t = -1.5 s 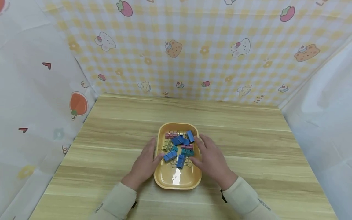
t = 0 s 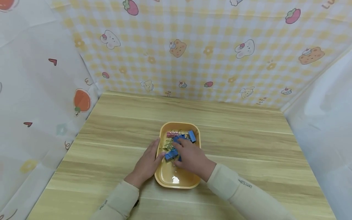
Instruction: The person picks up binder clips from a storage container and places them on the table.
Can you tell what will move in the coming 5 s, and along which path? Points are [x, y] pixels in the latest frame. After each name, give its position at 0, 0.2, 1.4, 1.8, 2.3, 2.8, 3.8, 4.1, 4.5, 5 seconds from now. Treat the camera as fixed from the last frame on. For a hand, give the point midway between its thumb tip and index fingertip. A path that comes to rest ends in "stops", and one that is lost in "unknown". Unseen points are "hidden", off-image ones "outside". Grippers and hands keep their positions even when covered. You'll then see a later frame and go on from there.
blue binder clip: [172, 155] [172, 155] [167, 157] [168, 157] [169, 157] [171, 154] [185, 135] [193, 130] [199, 129] [206, 130]
right hand: [171, 153] [169, 154] [167, 158] [167, 156] [167, 156] [169, 153] [182, 137] [190, 132] [197, 130] [205, 131]

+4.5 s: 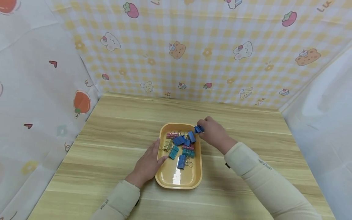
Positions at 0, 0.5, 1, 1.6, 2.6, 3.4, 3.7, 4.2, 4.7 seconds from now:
blue binder clip: [199, 130] [205, 130] [207, 135] [204, 141] [202, 143] stops
right hand: [197, 131] [205, 132] [207, 137] [205, 145] [204, 148] stops

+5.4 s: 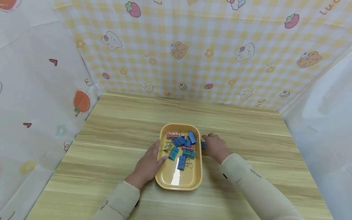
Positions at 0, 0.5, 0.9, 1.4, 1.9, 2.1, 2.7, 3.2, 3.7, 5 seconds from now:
right hand: [201, 145] [202, 143] [202, 140] [195, 143] [187, 152] [184, 156] [181, 161] [179, 164] [178, 166] [175, 166]

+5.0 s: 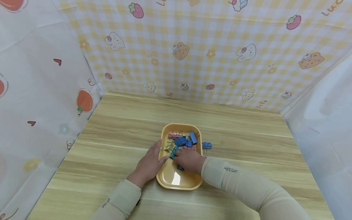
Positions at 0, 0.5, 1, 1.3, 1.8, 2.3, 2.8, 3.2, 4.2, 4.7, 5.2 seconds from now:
blue binder clip: [180, 167] [178, 167] [176, 166] [176, 165] [178, 161] [180, 153] [187, 146] [192, 142] [206, 137] [212, 136] [216, 138]
right hand: [176, 165] [174, 166] [172, 167] [173, 167] [174, 163] [177, 155] [185, 146] [189, 143] [205, 138] [211, 138] [215, 140]

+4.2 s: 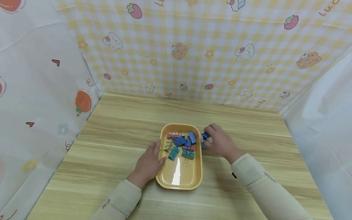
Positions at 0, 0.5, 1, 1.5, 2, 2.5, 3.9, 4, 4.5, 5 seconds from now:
blue binder clip: [205, 136] [211, 136] [215, 137] [217, 139] [216, 142] [215, 144] stops
right hand: [204, 138] [210, 138] [214, 139] [216, 141] [215, 143] [214, 146] stops

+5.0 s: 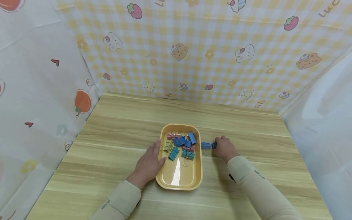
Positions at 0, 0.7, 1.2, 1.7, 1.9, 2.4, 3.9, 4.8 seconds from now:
right hand: [214, 148] [213, 143] [212, 137] [206, 134] [204, 133] [197, 135] [177, 148] [172, 155]

